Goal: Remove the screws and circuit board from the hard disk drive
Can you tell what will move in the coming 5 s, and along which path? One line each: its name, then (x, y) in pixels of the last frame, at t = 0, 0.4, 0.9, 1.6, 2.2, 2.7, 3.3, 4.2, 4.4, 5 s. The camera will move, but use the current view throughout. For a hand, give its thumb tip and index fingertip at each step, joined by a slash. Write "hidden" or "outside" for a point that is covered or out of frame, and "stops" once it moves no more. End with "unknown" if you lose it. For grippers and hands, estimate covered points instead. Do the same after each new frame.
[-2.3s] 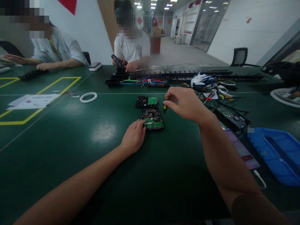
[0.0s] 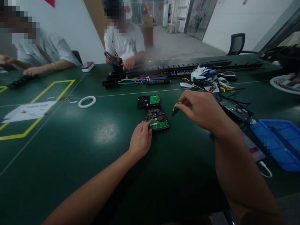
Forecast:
right hand: (179, 105)/(179, 105) (181, 107)/(176, 106) (179, 107)/(176, 105) (175, 106)/(176, 106) (175, 107)/(173, 106) (173, 107)/(176, 108) (177, 106)/(173, 105) (176, 106)/(172, 105) (174, 107)/(174, 107) (175, 105)/(171, 106)

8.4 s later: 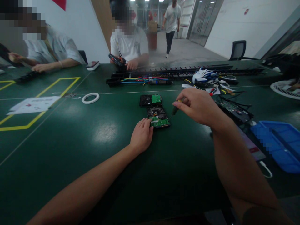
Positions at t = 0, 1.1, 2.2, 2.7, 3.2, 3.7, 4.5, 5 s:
right hand: (176, 104)/(178, 104) (175, 104)/(173, 103) (175, 103)/(173, 103) (174, 103)/(175, 104) (177, 105)/(168, 103) (175, 105)/(174, 105) (174, 105)/(171, 104) (172, 105)/(174, 108)

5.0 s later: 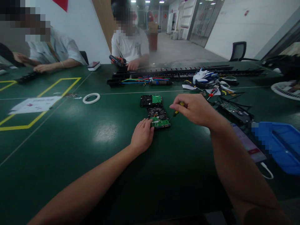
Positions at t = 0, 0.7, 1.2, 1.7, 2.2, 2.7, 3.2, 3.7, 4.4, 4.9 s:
right hand: (172, 105)/(174, 108) (173, 106)/(177, 106) (174, 103)/(170, 105) (175, 104)/(176, 105) (179, 103)/(172, 104) (178, 103)/(179, 103) (177, 103)/(175, 103) (178, 104)/(179, 104) (178, 104)/(174, 101) (176, 102)/(177, 105)

